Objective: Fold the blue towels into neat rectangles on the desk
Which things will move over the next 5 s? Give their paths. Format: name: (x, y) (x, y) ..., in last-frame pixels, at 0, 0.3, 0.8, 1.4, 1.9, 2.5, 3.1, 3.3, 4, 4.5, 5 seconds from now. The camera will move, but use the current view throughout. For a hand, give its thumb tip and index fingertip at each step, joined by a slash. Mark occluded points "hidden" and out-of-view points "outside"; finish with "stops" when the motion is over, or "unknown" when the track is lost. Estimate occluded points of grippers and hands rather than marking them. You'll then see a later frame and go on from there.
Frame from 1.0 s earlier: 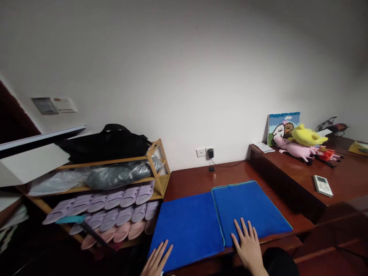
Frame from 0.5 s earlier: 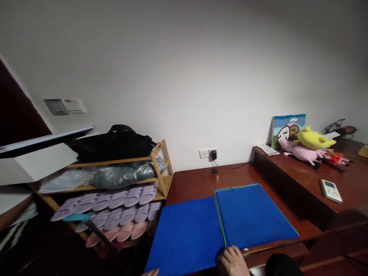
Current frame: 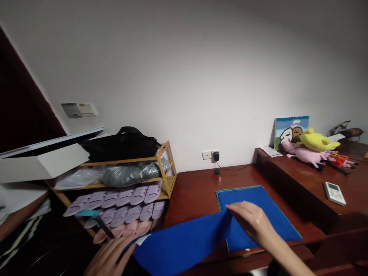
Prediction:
blue towel with white tag: (183, 244) (228, 247) (250, 180) (252, 212) (250, 210) (249, 212) (243, 213) (229, 219) (215, 224) stops
blue towel with green trim: (257, 211) (257, 211) (257, 211) (257, 211) (257, 211) (257, 211) (224, 205) (209, 210) (195, 217) (196, 208) (196, 208)
right hand: (238, 216)/(226, 209) (279, 215)/(269, 208) (286, 160)/(282, 160) (293, 229)/(287, 229) (271, 220)/(267, 211) (274, 216)/(273, 207) (269, 220)/(269, 210) (255, 224)/(255, 214) (242, 228)/(242, 217) (243, 220)/(241, 214) (235, 208)/(236, 200)

